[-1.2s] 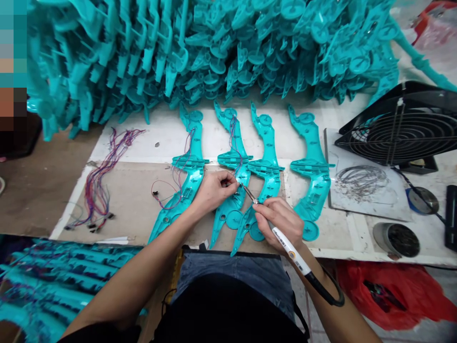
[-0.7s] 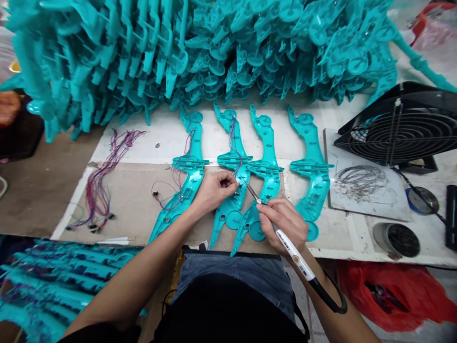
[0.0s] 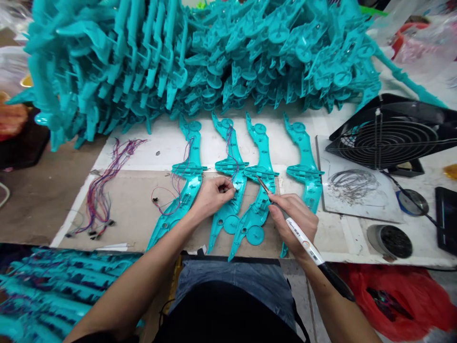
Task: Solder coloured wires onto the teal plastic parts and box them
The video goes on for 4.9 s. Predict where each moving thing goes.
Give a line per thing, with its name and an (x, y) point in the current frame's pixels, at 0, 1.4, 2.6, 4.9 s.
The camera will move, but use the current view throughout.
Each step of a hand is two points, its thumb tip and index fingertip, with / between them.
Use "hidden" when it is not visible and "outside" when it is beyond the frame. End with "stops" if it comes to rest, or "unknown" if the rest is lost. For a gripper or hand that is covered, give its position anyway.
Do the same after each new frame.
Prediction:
white soldering iron: (300, 235) (290, 224) (259, 200) (262, 210)
teal plastic part: (238, 181) (195, 185) (188, 182) (188, 182)
left hand: (234, 190)/(234, 192) (190, 224)/(189, 196) (92, 197)/(85, 203) unknown
right hand: (271, 206)/(266, 196) (266, 198)/(265, 185) (243, 195)/(243, 167) (242, 196)/(243, 178)

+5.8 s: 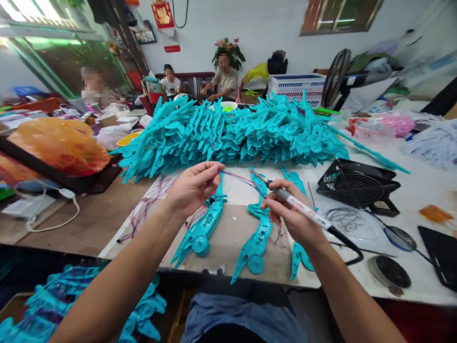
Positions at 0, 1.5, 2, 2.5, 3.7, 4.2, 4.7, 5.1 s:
white soldering iron: (301, 207) (317, 260) (367, 271) (366, 272) (303, 290) (299, 293) (308, 292) (299, 293)
red and purple wire harness: (239, 177) (258, 211) (258, 214) (257, 212) (256, 209) stops
left hand: (224, 166)/(225, 168) (257, 233)/(252, 237) (260, 234)/(250, 239) (257, 235)/(250, 238) (252, 237)/(249, 240) stops
right hand: (265, 197)/(269, 185) (296, 235)/(294, 224) (343, 241)/(338, 238) (345, 242)/(339, 239) (277, 266)/(271, 254) (276, 269)/(269, 256) (282, 267)/(277, 253) (276, 270)/(271, 258)

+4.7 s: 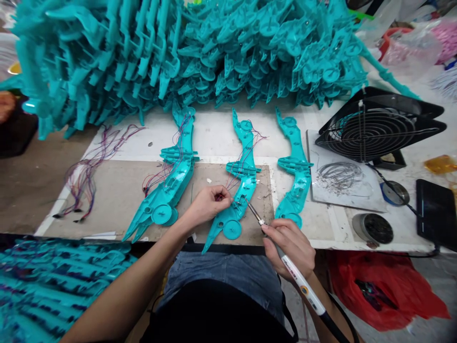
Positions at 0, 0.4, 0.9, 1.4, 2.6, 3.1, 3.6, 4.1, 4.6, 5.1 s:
white soldering iron: (293, 272) (283, 269) (282, 273) (297, 269) (316, 274) (316, 278) (268, 215) (269, 220) (306, 256) (298, 257)
red and purple wire harness: (241, 165) (241, 165) (241, 165) (241, 165) (228, 180) (228, 181) (238, 191) (241, 174) (246, 166) (247, 167)
left hand: (232, 201)/(230, 204) (232, 200)/(230, 204) (233, 200)/(230, 203) (233, 201)/(230, 203) (195, 205)/(189, 191) (193, 213)/(200, 207) (211, 215)/(218, 212) (237, 196)/(242, 195) (242, 196)/(240, 199) (242, 196)/(241, 199)
right hand: (266, 237)/(260, 226) (258, 239)/(252, 230) (259, 239)/(253, 230) (272, 234)/(268, 225) (284, 234)/(284, 227) (281, 236)/(279, 228) (243, 194)/(245, 177) (245, 195)/(242, 183) (276, 224)/(269, 218) (269, 226)/(264, 220)

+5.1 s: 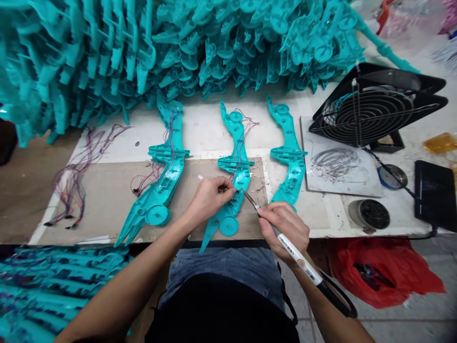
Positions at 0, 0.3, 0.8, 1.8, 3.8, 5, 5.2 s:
white soldering iron: (291, 249) (291, 252) (303, 249) (299, 194) (267, 190) (270, 198) (271, 199)
teal plastic part: (241, 177) (241, 177) (241, 177) (242, 178) (144, 160) stops
red and purple wire harness: (238, 159) (238, 158) (238, 159) (149, 145) stops
left hand: (234, 190)/(234, 193) (234, 190)/(234, 193) (234, 190)/(234, 193) (243, 203)/(237, 177) outside unknown
right hand: (262, 219)/(256, 213) (262, 220)/(256, 214) (275, 216)/(270, 209) (282, 177)/(289, 159) (247, 178)/(259, 154) (252, 182)/(259, 164) (255, 181)/(260, 163)

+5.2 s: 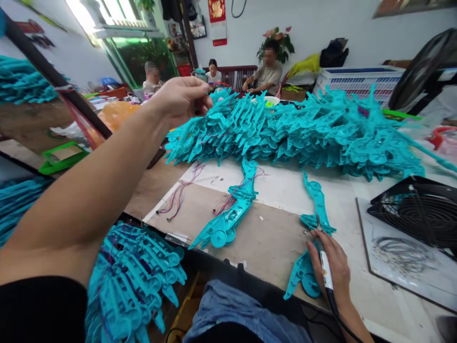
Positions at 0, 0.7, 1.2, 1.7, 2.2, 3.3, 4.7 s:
white soldering iron: (326, 269) (422, 279) (402, 286) (330, 235) (349, 277) outside outside
red and purple wire harness: (212, 119) (310, 198) (309, 228) (309, 230) (323, 232) (316, 234) (315, 233)
left hand: (207, 88)/(207, 92) (306, 200)/(307, 195) (313, 229)/(311, 226) (317, 245)/(304, 246) (322, 248)/(309, 249) (310, 263)/(304, 263) (311, 261)/(305, 261)
right hand: (310, 245)/(315, 231) (361, 237)/(365, 225) (354, 247)/(356, 235) (319, 219)/(314, 214) (323, 250)/(328, 240) (340, 313)/(337, 301) (356, 315)/(353, 302)

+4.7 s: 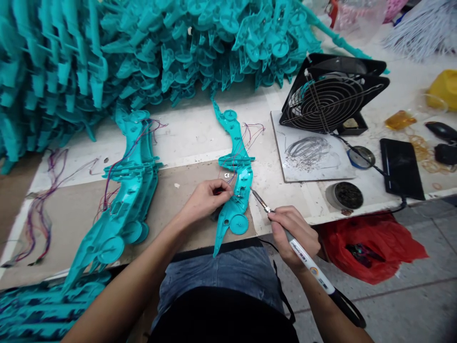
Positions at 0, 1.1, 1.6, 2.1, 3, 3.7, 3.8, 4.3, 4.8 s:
white soldering iron: (303, 255) (293, 253) (301, 252) (310, 250) (316, 249) (242, 243) (211, 218) (176, 208) outside
teal plastic part: (150, 189) (150, 189) (150, 189) (150, 189) hidden hidden hidden (161, 174) outside
teal plastic part: hidden hidden hidden hidden hidden hidden hidden (132, 184) outside
teal plastic part: (131, 189) (131, 189) (131, 189) (131, 189) (131, 189) (131, 186) (130, 185) (130, 183) outside
teal plastic part: (243, 175) (243, 175) (243, 175) (243, 175) (244, 175) (117, 177) (115, 175) (113, 187) outside
red and purple wire harness: (239, 160) (240, 158) (240, 157) (240, 156) (120, 146) (120, 146) (120, 146) hidden hidden
left hand: (234, 193)/(231, 195) (242, 188)/(239, 190) (241, 188)/(240, 190) (238, 189)/(239, 191) (247, 208)/(239, 179) (115, 211)/(103, 179) (102, 196)/(74, 170) (130, 198)/(150, 183) outside
right hand: (274, 222)/(267, 216) (265, 221)/(259, 214) (272, 219)/(267, 211) (281, 215)/(277, 207) (292, 215)/(286, 208) (217, 214)/(214, 199) (185, 200)/(196, 182) (133, 200)/(169, 170) outside

